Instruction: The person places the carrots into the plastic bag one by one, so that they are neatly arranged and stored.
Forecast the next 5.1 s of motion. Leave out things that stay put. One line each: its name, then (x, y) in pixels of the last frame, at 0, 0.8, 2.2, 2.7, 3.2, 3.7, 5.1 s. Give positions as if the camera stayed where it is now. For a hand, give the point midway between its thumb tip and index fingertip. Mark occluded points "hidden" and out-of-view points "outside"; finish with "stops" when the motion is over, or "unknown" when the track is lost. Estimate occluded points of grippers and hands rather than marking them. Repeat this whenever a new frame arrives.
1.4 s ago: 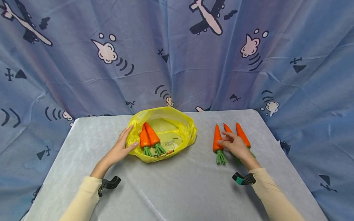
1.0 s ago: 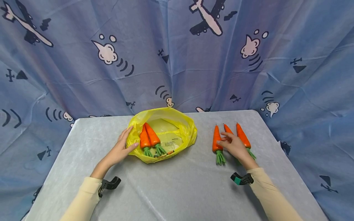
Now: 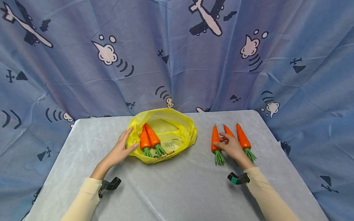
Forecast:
orange carrot with green top: (216, 142) (214, 141) (213, 138) (210, 133) (204, 130) (195, 129) (173, 133)
right hand: (222, 137) (220, 140) (219, 137) (216, 133) (211, 131) (202, 130) (179, 133)

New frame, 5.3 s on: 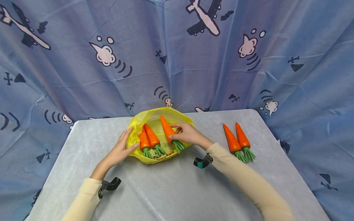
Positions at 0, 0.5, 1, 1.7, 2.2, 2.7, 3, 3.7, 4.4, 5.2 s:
orange carrot with green top: (168, 132) (163, 131) (160, 132) (160, 135) stops
right hand: (176, 132) (170, 131) (167, 131) stops

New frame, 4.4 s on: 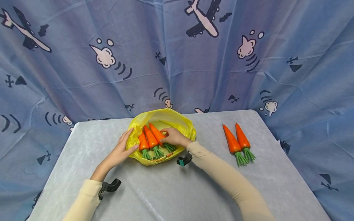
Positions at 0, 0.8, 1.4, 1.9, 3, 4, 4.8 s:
right hand: (166, 136) (168, 135) (174, 128) (192, 122) (237, 130) (239, 136) (235, 137)

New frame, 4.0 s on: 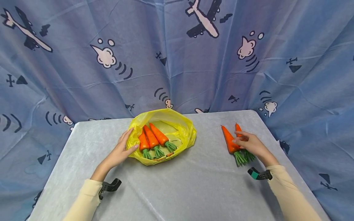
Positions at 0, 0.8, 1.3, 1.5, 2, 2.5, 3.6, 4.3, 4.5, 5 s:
orange carrot with green top: (231, 142) (227, 142) (225, 141) (224, 141) (222, 141) (221, 141) (219, 137) (211, 133) (207, 132) (197, 132)
right hand: (239, 136) (235, 137) (232, 137) (231, 138) (228, 140) (226, 141) (224, 137) (215, 133) (211, 133) (202, 134)

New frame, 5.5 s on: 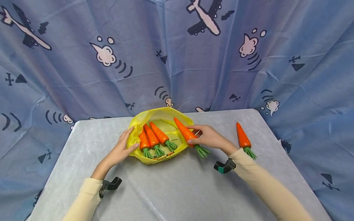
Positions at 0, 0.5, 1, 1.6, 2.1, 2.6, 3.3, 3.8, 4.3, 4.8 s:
orange carrot with green top: (188, 134) (178, 132) (169, 129) (165, 128) (165, 128) (166, 130) stops
right hand: (193, 134) (183, 131) (175, 129) (171, 128) (172, 129) (172, 130) stops

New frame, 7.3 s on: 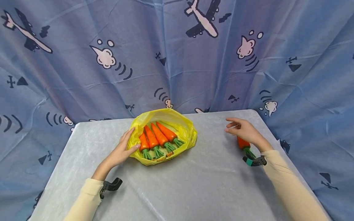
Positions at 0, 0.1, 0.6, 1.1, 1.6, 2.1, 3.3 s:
orange carrot with green top: (243, 142) (243, 142) (243, 142) (243, 142) (242, 139) (241, 139) (235, 136)
right hand: (230, 124) (234, 124) (247, 128) (251, 135) (249, 140) (249, 140) (242, 138)

